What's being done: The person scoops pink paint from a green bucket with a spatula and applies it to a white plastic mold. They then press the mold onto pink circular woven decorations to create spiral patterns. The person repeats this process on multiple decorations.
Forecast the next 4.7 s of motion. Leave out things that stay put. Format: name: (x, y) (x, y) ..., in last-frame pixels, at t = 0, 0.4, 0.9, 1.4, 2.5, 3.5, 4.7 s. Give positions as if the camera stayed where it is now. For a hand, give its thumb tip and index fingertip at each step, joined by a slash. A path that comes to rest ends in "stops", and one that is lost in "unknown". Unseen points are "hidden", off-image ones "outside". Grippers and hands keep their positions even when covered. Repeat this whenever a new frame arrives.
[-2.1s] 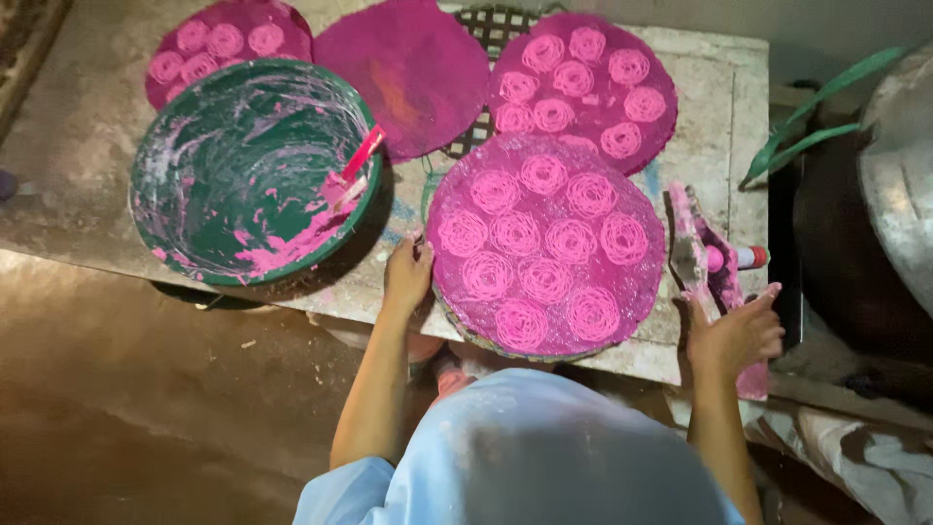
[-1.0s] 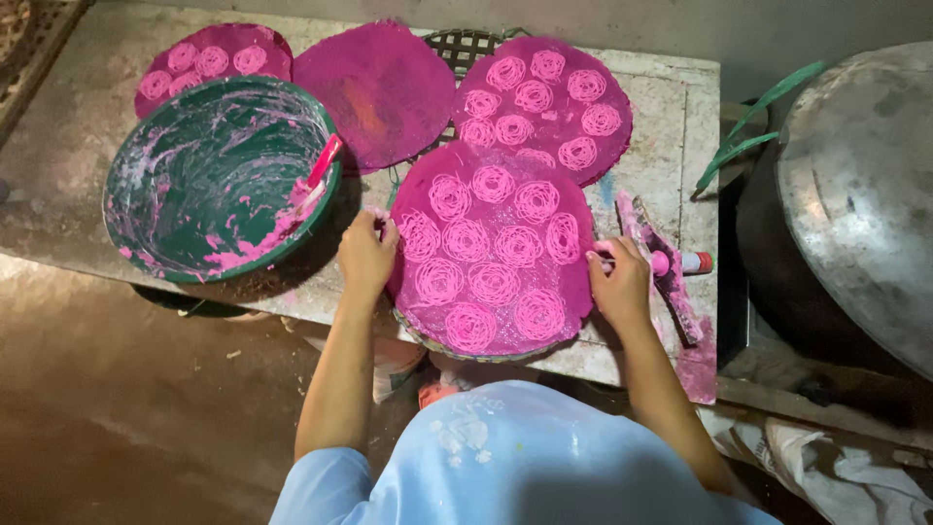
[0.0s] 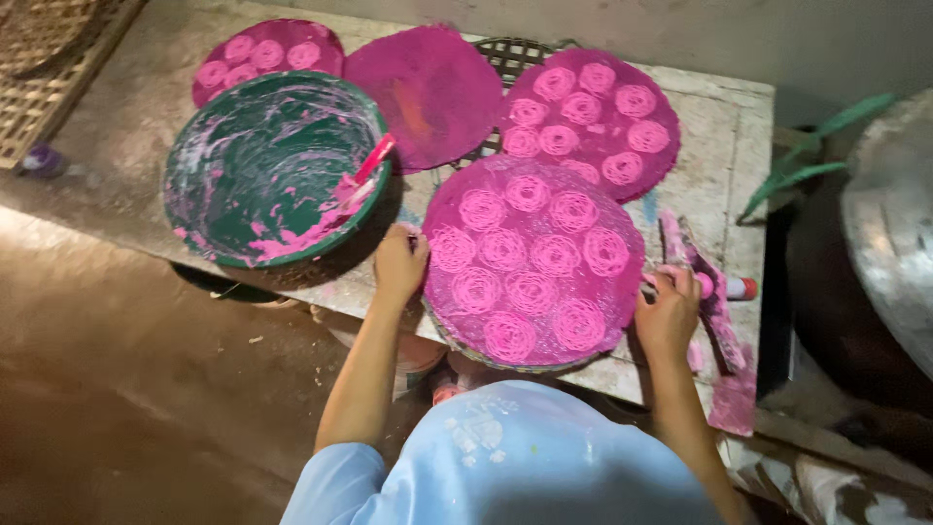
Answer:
round pink mat with eleven spirals: (532, 260) (533, 254) (532, 247) (520, 242) (560, 267) (555, 264) (555, 107)
round pink mesh mat: (423, 96) (423, 96) (423, 96) (423, 96) (413, 85) (398, 232) (386, 255)
stack of plain pink mats: (423, 96) (423, 96) (423, 96) (423, 96) (410, 83) (394, 230) (374, 249)
left hand: (426, 228)/(418, 226) (425, 231)/(418, 230) (417, 217)/(407, 218) (410, 211)/(402, 212) (422, 154)/(415, 133) (356, 280)/(351, 256) (429, 55)/(425, 58)
right hand: (637, 285)/(645, 271) (632, 272)/(637, 255) (629, 255)/(632, 241) (616, 248)/(620, 241) (646, 261)/(653, 248) (646, 262)/(649, 248) (633, 24)/(634, 20)

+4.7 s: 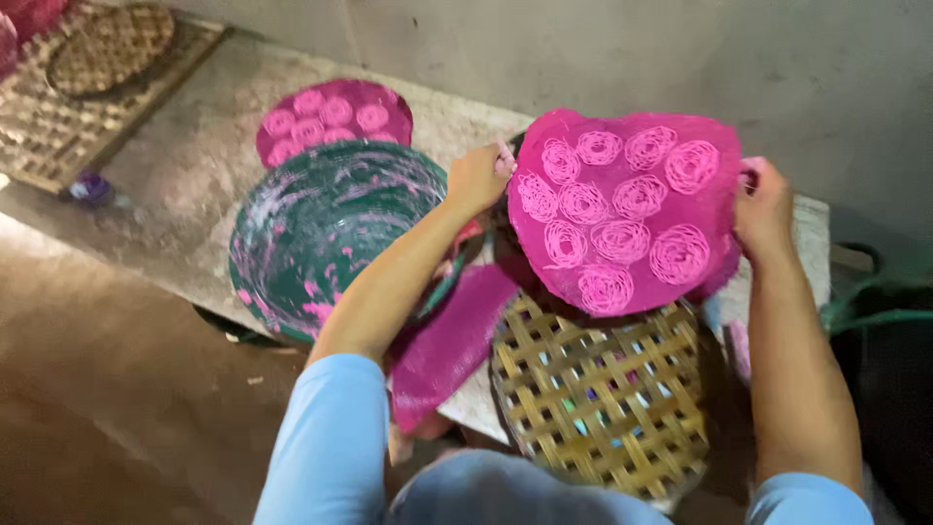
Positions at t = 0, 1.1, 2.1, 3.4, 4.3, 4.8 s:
wooden lever press coated in pink paste: (739, 350) (739, 350) (739, 350) (819, 419) (597, 382) (593, 377)
round pink mat with eleven spirals: (624, 209) (507, 187) stops
round pink mesh mat: (449, 338) (475, 334) (599, 402) (637, 390) (629, 374) (629, 374)
left hand: (519, 154)/(512, 155) (392, 382)/(404, 362) (481, 350)/(453, 312) (520, 344)/(527, 328) (483, 286)/(498, 305) (481, 282)/(493, 305)
right hand: (725, 156)/(725, 153) (520, 251)/(523, 245) (736, 396)/(732, 390) (785, 471)/(832, 462) (648, 416)/(649, 451) (636, 407)/(640, 439)

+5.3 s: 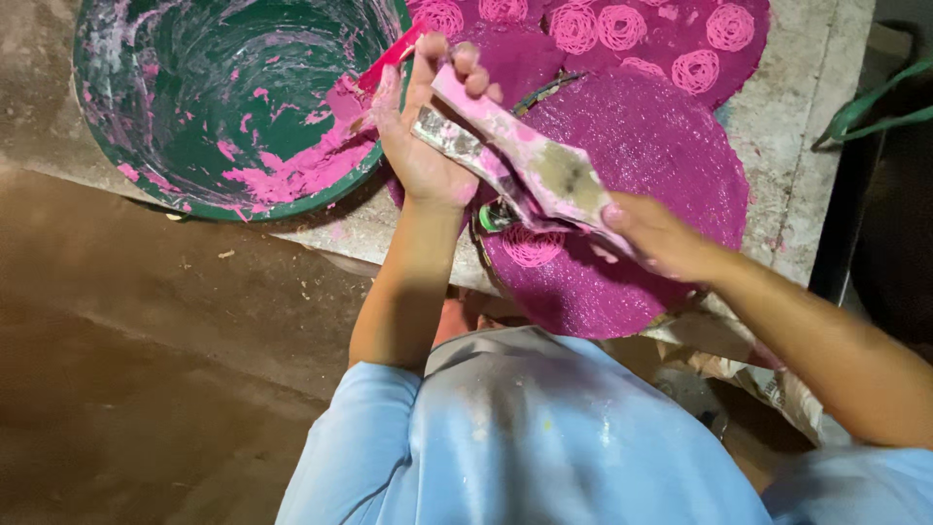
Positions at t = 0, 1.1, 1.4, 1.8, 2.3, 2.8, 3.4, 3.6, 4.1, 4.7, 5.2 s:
wooden lever press coated in pink paste: (560, 182) (579, 131) (538, 104) (403, 223) (293, 313) (184, 123) (207, 119) (211, 121) (177, 88) (174, 74) (191, 85)
flat wooden spatula: (357, 127) (357, 127) (357, 127) (357, 127) (357, 127) (357, 127) (362, 104) (367, 117) (337, 133) (257, 50) (221, 87)
left hand: (387, 71)/(435, 65) (449, 46)/(465, 67) outside/(445, 10) (380, 200)/(462, 185) (341, 350)/(413, 314) (210, 184)/(246, 176) (238, 124)/(228, 118) (243, 127)/(233, 118) (226, 105)/(213, 96) (227, 91)/(193, 33) (238, 107)/(207, 62)
right hand: (607, 208)/(584, 228) (630, 155)/(624, 168) (587, 135)/(579, 149) (531, 255)/(506, 99) (420, 269)/(448, 222) outside (399, 96)/(399, 85) (407, 119)/(413, 111) (364, 127)/(385, 128) (326, 29)/(352, 45) (339, 93)/(325, 77)

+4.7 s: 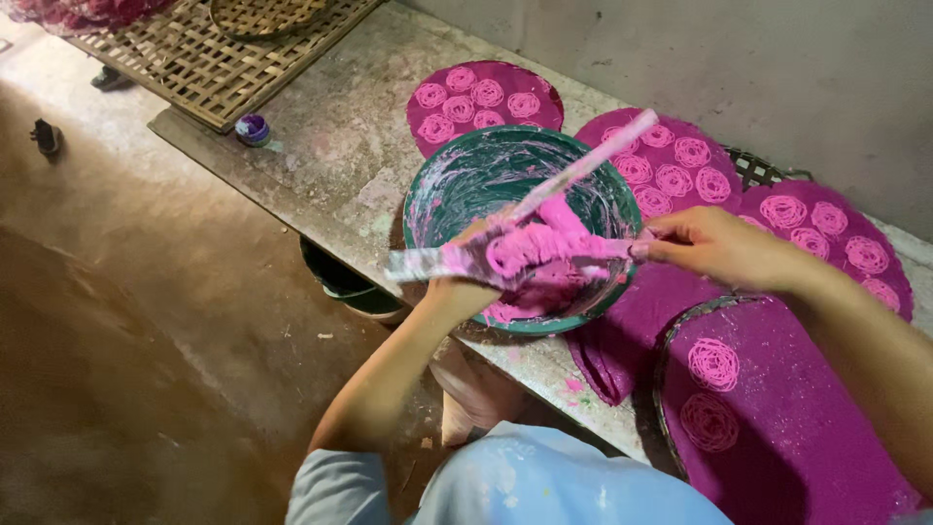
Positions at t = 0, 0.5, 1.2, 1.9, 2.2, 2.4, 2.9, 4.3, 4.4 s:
wooden lever press coated in pink paste: (503, 242) (485, 244) (489, 220) (498, 235) (518, 272) (490, 267) (407, 227) outside outside
flat wooden spatula: (576, 248) (562, 267) (536, 289) (569, 278) (538, 289) (550, 290) (557, 258) (597, 310) (597, 310)
left hand: (530, 261)/(519, 221) (504, 265)/(497, 232) (509, 236)/(476, 185) (521, 250)/(494, 190) (546, 307)/(529, 240) (516, 306)/(516, 276) (430, 244)/(423, 223) outside/(929, 450) (794, 455)/(877, 384)
right hand: (634, 252)/(634, 261) (644, 296)/(635, 282) (580, 325)/(569, 295) (611, 296)/(600, 283) (574, 307)/(569, 293) (634, 307)/(621, 292) (620, 288)/(602, 270) outside outside

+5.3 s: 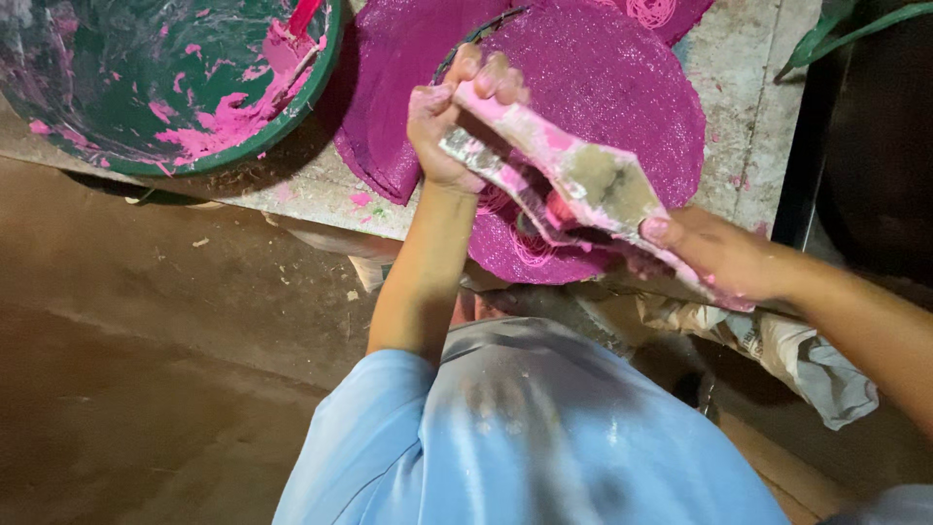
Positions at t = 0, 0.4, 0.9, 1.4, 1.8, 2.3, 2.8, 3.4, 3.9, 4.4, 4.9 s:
wooden lever press coated in pink paste: (590, 193) (600, 180) (685, 195) (681, 184) (667, 186) (636, 160) (608, 123) (614, 104) (614, 64) (594, 52) (593, 46)
left hand: (446, 93)/(462, 84) (460, 79)/(474, 81) (533, 80)/(584, 38) (565, 75)/(584, 71) (550, 82)/(564, 85) (506, 33)/(540, 27) (487, 12)/(501, 19) (488, 9)/(501, 15) outside outside outside
right hand: (653, 224)/(643, 267) (659, 209)/(655, 231) (774, 230)/(713, 261) (736, 224)/(708, 258) (718, 224)/(703, 268) (706, 199)/(661, 239) (666, 152)/(656, 184) (672, 130)/(675, 173) (687, 97)/(654, 156) (642, 75)/(640, 118) (644, 69)/(643, 110)

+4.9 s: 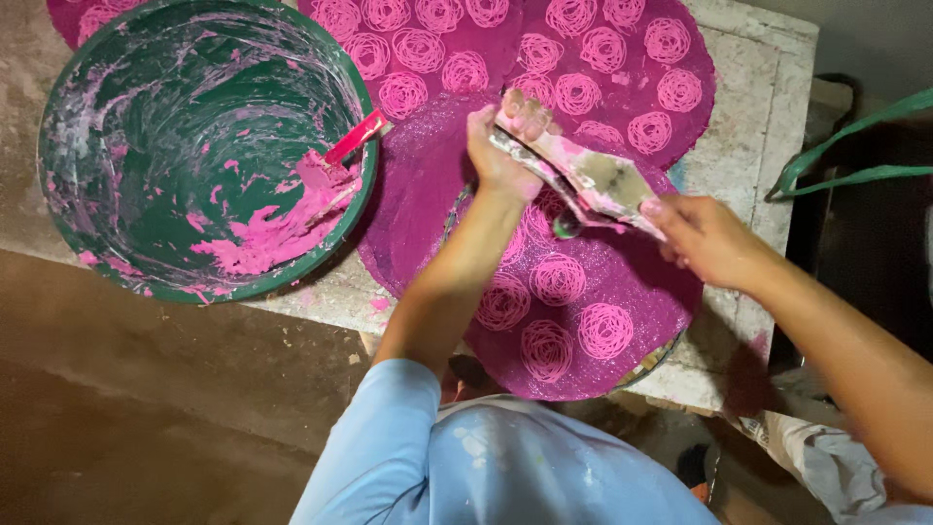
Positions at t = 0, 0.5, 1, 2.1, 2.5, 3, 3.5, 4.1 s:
wooden lever press coated in pink paste: (601, 185) (541, 163) (287, 462) (148, 194) (194, 209) (229, 215) (235, 211) (44, 174)
flat wooden spatula: (335, 200) (335, 200) (335, 200) (316, 189) (311, 180) (350, 198) (318, 239) (229, 182)
left hand: (491, 104)/(506, 116) (378, 117)/(486, 66) (306, 446)/(295, 314) (205, 214)/(189, 187) (229, 210)/(216, 191) (258, 228)/(244, 212) (267, 229)/(250, 215) (105, 177)/(59, 164)
right hand: (647, 206)/(647, 235) (591, 215)/(573, 171) (415, 467)/(373, 348) (337, 192)/(339, 169) (380, 163)/(377, 157) (394, 183)/(384, 179) (358, 252)/(356, 246) (280, 175)/(285, 180)

